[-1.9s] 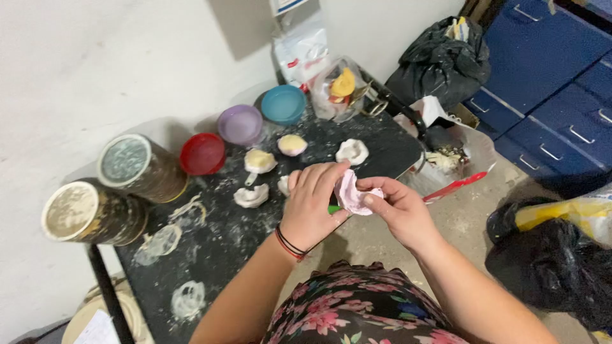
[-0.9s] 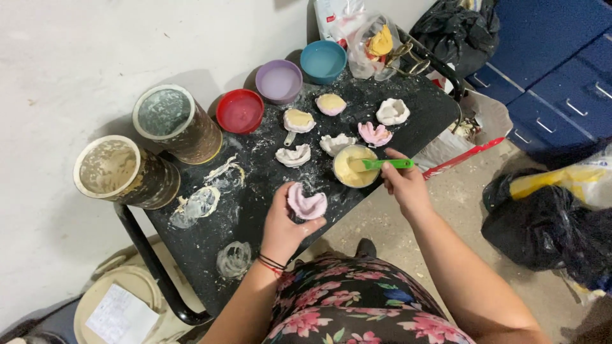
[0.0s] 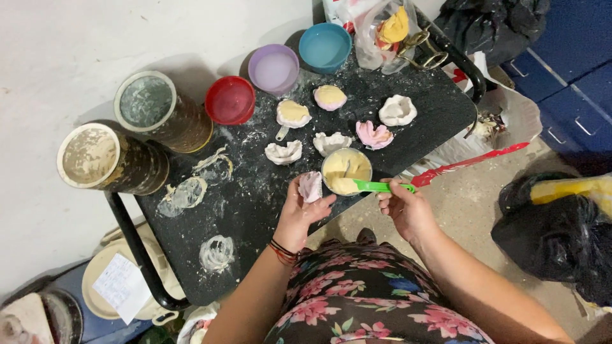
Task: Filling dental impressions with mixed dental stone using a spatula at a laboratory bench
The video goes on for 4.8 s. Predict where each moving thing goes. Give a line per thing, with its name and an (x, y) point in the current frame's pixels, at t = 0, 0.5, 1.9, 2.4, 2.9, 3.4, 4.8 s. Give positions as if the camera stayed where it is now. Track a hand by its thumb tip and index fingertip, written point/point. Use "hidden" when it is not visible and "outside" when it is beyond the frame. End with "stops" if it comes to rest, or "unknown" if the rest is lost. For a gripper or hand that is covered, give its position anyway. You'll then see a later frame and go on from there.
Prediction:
pale pink dental impression: (310, 186) (322, 184) (316, 188) (279, 186) (291, 189) (328, 192) (331, 195)
green-handled spatula: (373, 185) (376, 185) (385, 192) (367, 195) (362, 186) (361, 167) (363, 169)
left hand: (329, 202)/(308, 175) (339, 201)/(302, 163) (326, 207)/(294, 165) (301, 198)/(258, 171) (310, 208)/(271, 175) (342, 207)/(311, 173) (341, 209)/(315, 174)
right hand: (391, 182)/(382, 180) (394, 185)/(393, 172) (391, 196)/(386, 187) (365, 197)/(364, 191) (360, 187)/(360, 181) (365, 162)/(367, 159) (363, 165)/(367, 162)

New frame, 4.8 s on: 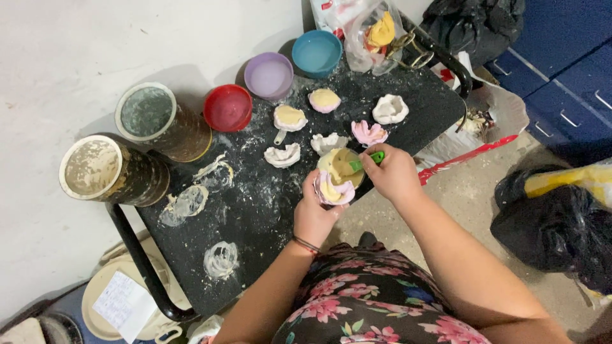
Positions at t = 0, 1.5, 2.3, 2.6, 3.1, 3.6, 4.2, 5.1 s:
pale pink dental impression: (335, 189) (334, 188) (334, 188) (333, 188) (333, 188) (334, 192) (309, 184) (328, 181)
green-handled spatula: (363, 161) (364, 159) (364, 159) (365, 160) (365, 160) (365, 163) (365, 179) (370, 181)
left hand: (345, 203)/(317, 170) (349, 202)/(318, 169) (348, 203)/(318, 169) (347, 203)/(319, 169) (348, 202)/(320, 169) (345, 206)/(318, 172) (328, 196)/(300, 170) (346, 198)/(314, 160)
right hand: (363, 159)/(366, 155) (365, 154)/(366, 153) (365, 154)/(367, 152) (366, 156)/(368, 154) (366, 157)/(367, 155) (366, 160)/(368, 157) (376, 181)/(372, 173) (372, 183)/(372, 179)

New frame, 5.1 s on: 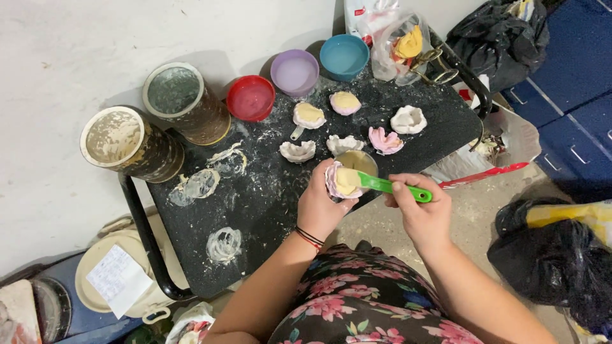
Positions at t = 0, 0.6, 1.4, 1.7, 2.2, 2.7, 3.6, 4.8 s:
green-handled spatula: (385, 186) (395, 196) (401, 190) (396, 171) (375, 166) stops
left hand: (358, 200)/(331, 160) (354, 200)/(332, 158) (354, 204)/(331, 164) (354, 204)/(328, 167) (357, 206)/(332, 169) (352, 202)/(324, 170) stops
right hand: (386, 188)/(387, 184) (394, 203)/(395, 197) (402, 199)/(404, 190) (396, 177)/(399, 169) (374, 160)/(376, 159) (374, 157)/(377, 156) stops

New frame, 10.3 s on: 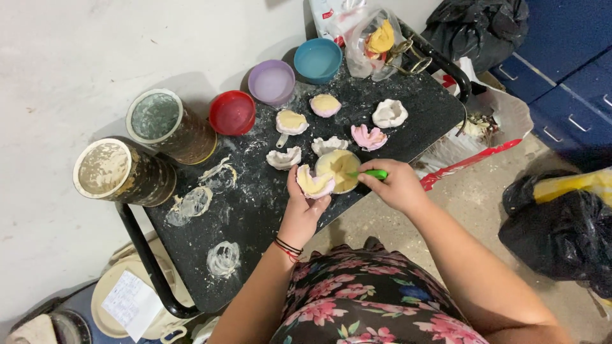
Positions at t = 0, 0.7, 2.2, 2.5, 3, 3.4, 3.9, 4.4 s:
pale pink dental impression: (314, 183) (314, 184) (342, 183) (345, 183) (343, 182) (336, 182) (335, 182) (307, 179)
green-handled spatula: (362, 174) (381, 170) (373, 163) (376, 164) (382, 163) (383, 185) (388, 181) (364, 176)
left hand: (328, 194)/(297, 168) (328, 199)/(291, 169) (359, 193)/(325, 157) (360, 196)/(328, 161) (358, 197)/(323, 161) (351, 196)/(317, 160) (348, 198)/(314, 162) (322, 188)/(287, 163)
right hand: (361, 178)/(359, 170) (398, 165)/(389, 165) (379, 155)/(378, 158) (382, 156)/(380, 158) (392, 155)/(389, 156) (389, 183)/(388, 177) (394, 186)/(393, 178) (363, 181)/(361, 173)

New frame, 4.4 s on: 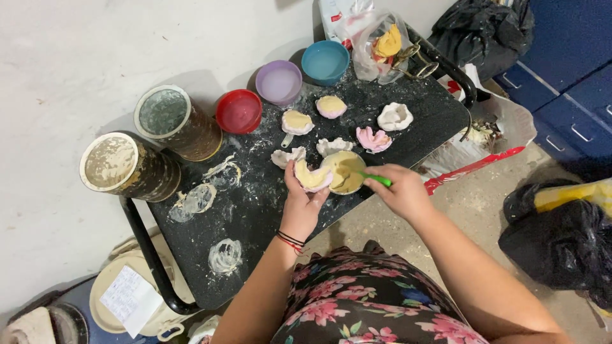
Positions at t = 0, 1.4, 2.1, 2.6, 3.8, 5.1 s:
pale pink dental impression: (312, 178) (333, 178) (337, 177) (333, 176) (291, 178) (331, 198)
green-handled spatula: (368, 177) (390, 181) (394, 181) (398, 175) (355, 172) (359, 171)
left hand: (326, 187)/(292, 162) (343, 192)/(315, 154) (348, 194)/(320, 155) (343, 192)/(315, 156) (307, 192)/(270, 161) (339, 214)/(311, 182)
right hand: (367, 182)/(366, 174) (399, 194)/(401, 183) (402, 195)/(403, 183) (409, 188)/(413, 176) (355, 177)/(355, 171) (363, 167)/(365, 166)

